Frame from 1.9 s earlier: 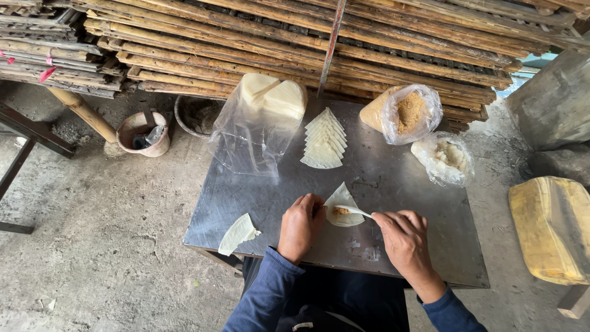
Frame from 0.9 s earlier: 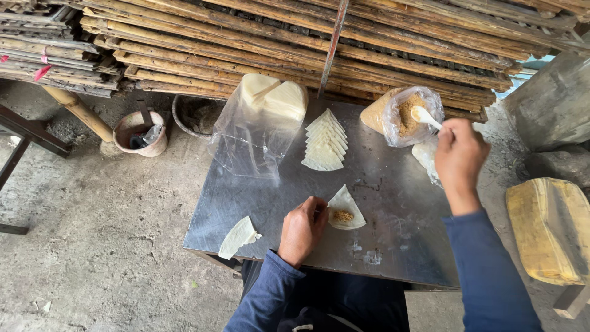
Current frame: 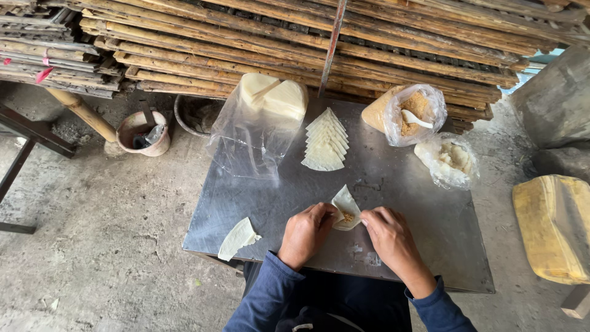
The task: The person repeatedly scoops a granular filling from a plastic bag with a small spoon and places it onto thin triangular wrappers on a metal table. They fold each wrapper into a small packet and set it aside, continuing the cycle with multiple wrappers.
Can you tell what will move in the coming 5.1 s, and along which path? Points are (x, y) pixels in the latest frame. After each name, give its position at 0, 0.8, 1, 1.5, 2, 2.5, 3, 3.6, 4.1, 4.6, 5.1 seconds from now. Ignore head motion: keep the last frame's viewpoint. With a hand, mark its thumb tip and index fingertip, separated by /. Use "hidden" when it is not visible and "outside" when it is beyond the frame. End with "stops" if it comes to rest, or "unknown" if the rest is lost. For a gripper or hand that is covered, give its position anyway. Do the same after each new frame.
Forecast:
thin triangular wrapper: (346, 210) (342, 205) (342, 205) (344, 204) (343, 203) (344, 201) (344, 198) (345, 196) (343, 193) (344, 191) (344, 188)
left hand: (332, 218)/(333, 210) (336, 221)/(338, 214) (337, 222)/(339, 213) (335, 221)/(341, 210) (339, 210)/(339, 204) (338, 204)/(334, 193) (341, 209)/(341, 203) (339, 200)/(336, 197) (338, 198)/(337, 193) stops
right hand: (363, 222)/(363, 216) (347, 221)/(346, 215) (347, 227)/(345, 215) (348, 227)/(348, 214) (352, 210)/(349, 205) (350, 205)/(353, 200) (346, 210)/(349, 206) (344, 206)/(346, 200) (344, 202)/(347, 197) (346, 197)/(348, 194) (347, 195)/(347, 188)

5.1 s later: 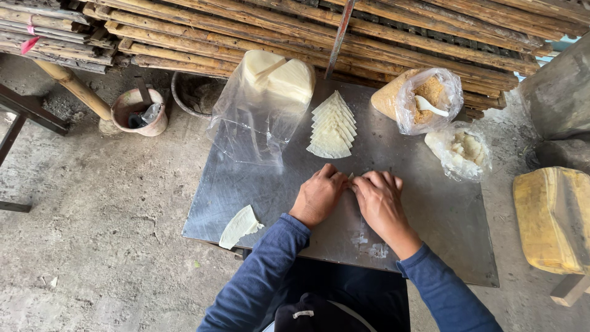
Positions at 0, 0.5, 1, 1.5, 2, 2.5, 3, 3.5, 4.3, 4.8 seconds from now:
thin triangular wrapper: (350, 180) (347, 171) (350, 167) (369, 237) hidden hidden hidden hidden hidden hidden
thin triangular wrapper: (329, 144) (329, 144) (329, 144) (329, 144) (329, 144) (331, 150) (328, 141) (371, 146) (350, 189) (349, 189)
left hand: (344, 186)/(343, 180) (332, 181)/(337, 167) (333, 176)/(336, 164) (326, 168)/(326, 160) (315, 154)/(307, 153) (315, 148)/(308, 149) (320, 143)/(316, 143) (325, 149)/(323, 147) (334, 190)/(327, 179) (333, 189)/(326, 180)
right hand: (354, 187)/(354, 180) (351, 182)/(354, 160) (356, 172)/(358, 163) (381, 243)/(364, 240) (345, 244)/(347, 238) (349, 243)/(341, 221) (334, 143)/(337, 140) (373, 156)/(374, 152) (438, 116)/(443, 109) (430, 117)/(430, 114)

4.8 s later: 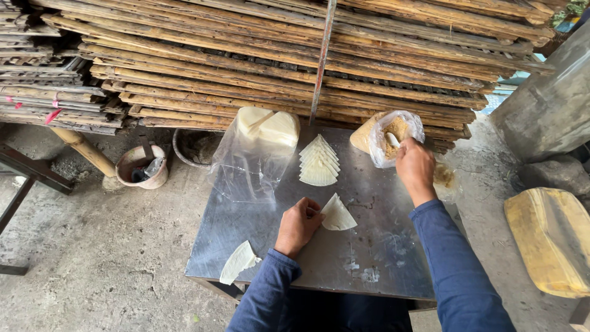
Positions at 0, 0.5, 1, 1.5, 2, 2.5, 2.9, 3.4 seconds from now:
white plastic spoon: (394, 141) (409, 141) (364, 199) (340, 214) (363, 191) (389, 143) stops
right hand: (402, 147)/(403, 145) (425, 147)/(422, 148) (388, 205)/(382, 204) (366, 225)/(358, 214) (386, 209)/(387, 202) (379, 173)/(381, 159) (347, 223)/(347, 219) (344, 219)/(338, 210)

